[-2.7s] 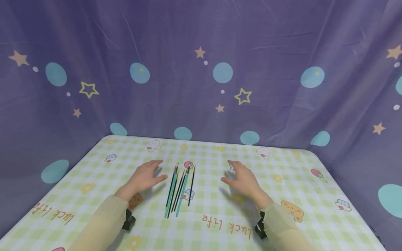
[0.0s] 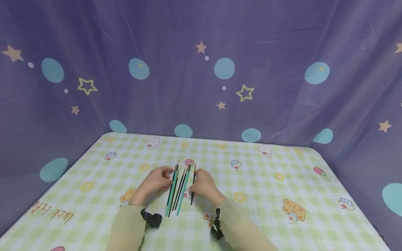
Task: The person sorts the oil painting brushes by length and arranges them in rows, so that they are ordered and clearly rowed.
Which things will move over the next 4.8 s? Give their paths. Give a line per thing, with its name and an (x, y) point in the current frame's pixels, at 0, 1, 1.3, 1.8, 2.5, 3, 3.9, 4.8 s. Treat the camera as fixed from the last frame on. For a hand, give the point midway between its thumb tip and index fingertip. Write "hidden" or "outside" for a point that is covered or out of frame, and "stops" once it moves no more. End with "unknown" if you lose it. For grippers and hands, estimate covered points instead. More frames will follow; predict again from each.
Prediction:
short black paintbrush: (193, 185) (194, 185) (197, 181) (210, 169) (223, 162) (223, 162) (220, 160) (220, 160)
right hand: (188, 181) (188, 184) (191, 179) (205, 166) (219, 160) (219, 161) (217, 159) (211, 161)

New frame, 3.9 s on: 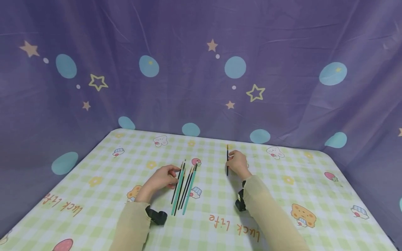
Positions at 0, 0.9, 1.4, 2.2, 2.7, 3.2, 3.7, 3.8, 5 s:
long teal paintbrush: (190, 189) (190, 189) (190, 189) (190, 189) (191, 189) (193, 189) (194, 189) (195, 189) (211, 193)
right hand: (224, 159) (218, 161) (206, 166) (188, 175) (188, 177) (189, 177) (189, 178) (189, 177) (207, 180)

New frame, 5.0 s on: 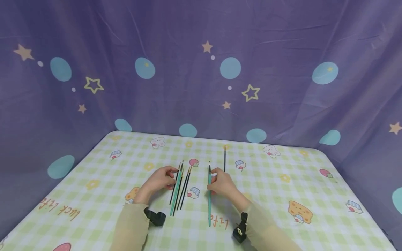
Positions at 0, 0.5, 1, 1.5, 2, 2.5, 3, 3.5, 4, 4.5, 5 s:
long teal paintbrush: (209, 193) (218, 199) (224, 207) (226, 211) (226, 212) (226, 212) (225, 213) (223, 209) stops
right hand: (205, 179) (213, 185) (219, 192) (220, 196) (220, 197) (220, 197) (220, 197) (213, 186) (194, 181) (183, 181) (182, 183)

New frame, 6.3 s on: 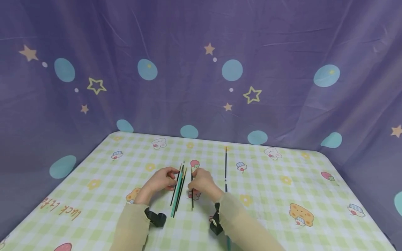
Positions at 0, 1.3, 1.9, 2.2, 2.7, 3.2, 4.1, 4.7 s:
black paintbrush with golden bristles: (192, 188) (229, 167) (230, 164) stops
right hand: (187, 183) (224, 165) (226, 161) (226, 159) (226, 159) (226, 158) (201, 169) (183, 180)

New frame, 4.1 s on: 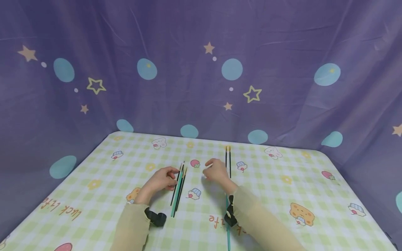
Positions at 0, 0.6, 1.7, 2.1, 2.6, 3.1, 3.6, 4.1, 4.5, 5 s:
thin black paintbrush: (182, 190) (182, 190) (183, 191) (187, 191) (188, 190) (188, 190) (194, 186) (205, 177) (215, 173) (232, 164)
right hand: (201, 169) (183, 179) (180, 186) (181, 184) (184, 185) (184, 184) (188, 178) (200, 169) (210, 165) (227, 160)

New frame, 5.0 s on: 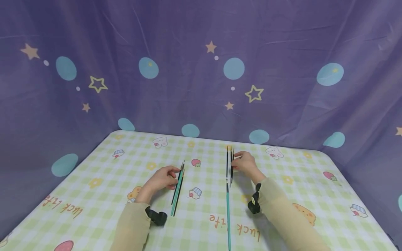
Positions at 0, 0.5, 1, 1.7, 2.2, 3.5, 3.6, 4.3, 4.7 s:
slender black paintbrush: (179, 194) (179, 194) (179, 194) (179, 194) (179, 194) (179, 194) (179, 193) (181, 196) (187, 196)
right hand: (228, 159) (231, 157) (231, 157) (231, 156) (218, 157) (178, 180) (177, 181) (178, 186) (183, 187)

